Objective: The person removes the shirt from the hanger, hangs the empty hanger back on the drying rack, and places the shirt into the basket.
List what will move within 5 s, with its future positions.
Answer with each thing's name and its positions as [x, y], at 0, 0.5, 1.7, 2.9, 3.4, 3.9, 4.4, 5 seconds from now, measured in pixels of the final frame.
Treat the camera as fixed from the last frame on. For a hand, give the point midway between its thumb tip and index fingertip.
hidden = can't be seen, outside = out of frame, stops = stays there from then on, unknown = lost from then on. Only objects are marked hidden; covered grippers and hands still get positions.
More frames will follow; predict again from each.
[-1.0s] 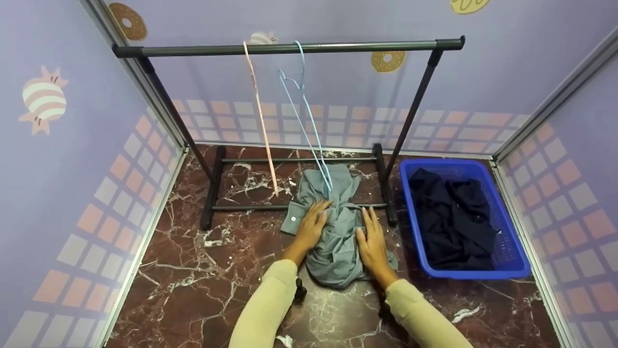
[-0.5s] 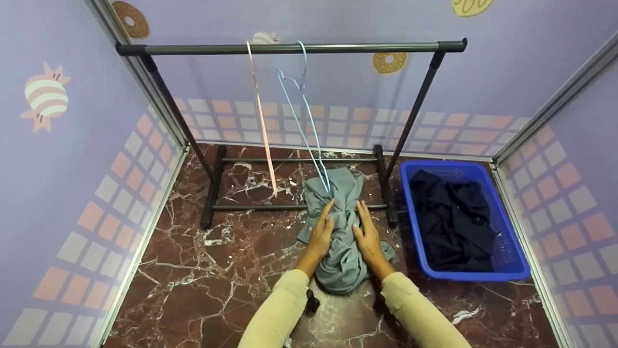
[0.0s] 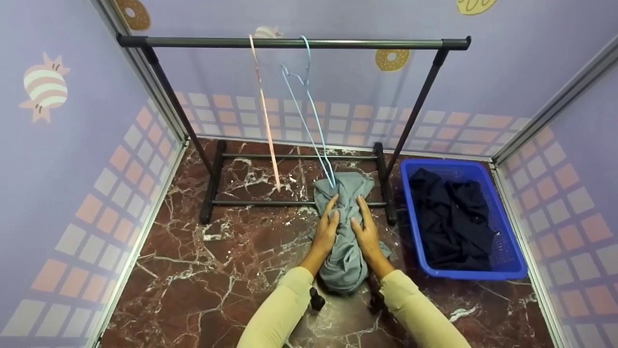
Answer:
grey-green shirt: [344, 233] [354, 221] [442, 190] [450, 220] stops
left hand: [333, 200] [343, 188] [423, 149] [412, 185] [357, 192] [322, 195] [312, 195] [312, 196]
right hand: [352, 204] [364, 193] [458, 150] [462, 188] [430, 222] [423, 221] [433, 222] [428, 234]

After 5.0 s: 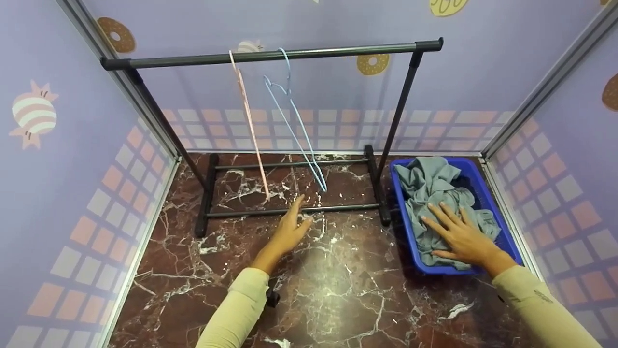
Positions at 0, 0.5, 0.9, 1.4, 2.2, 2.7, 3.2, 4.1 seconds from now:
left hand: [304, 202] [305, 206] [300, 206] [298, 208] [287, 212] [289, 211] [295, 212] [296, 212]
right hand: [421, 232] [418, 232] [419, 235] [414, 235] [415, 167] [406, 180] [401, 187] [427, 182]

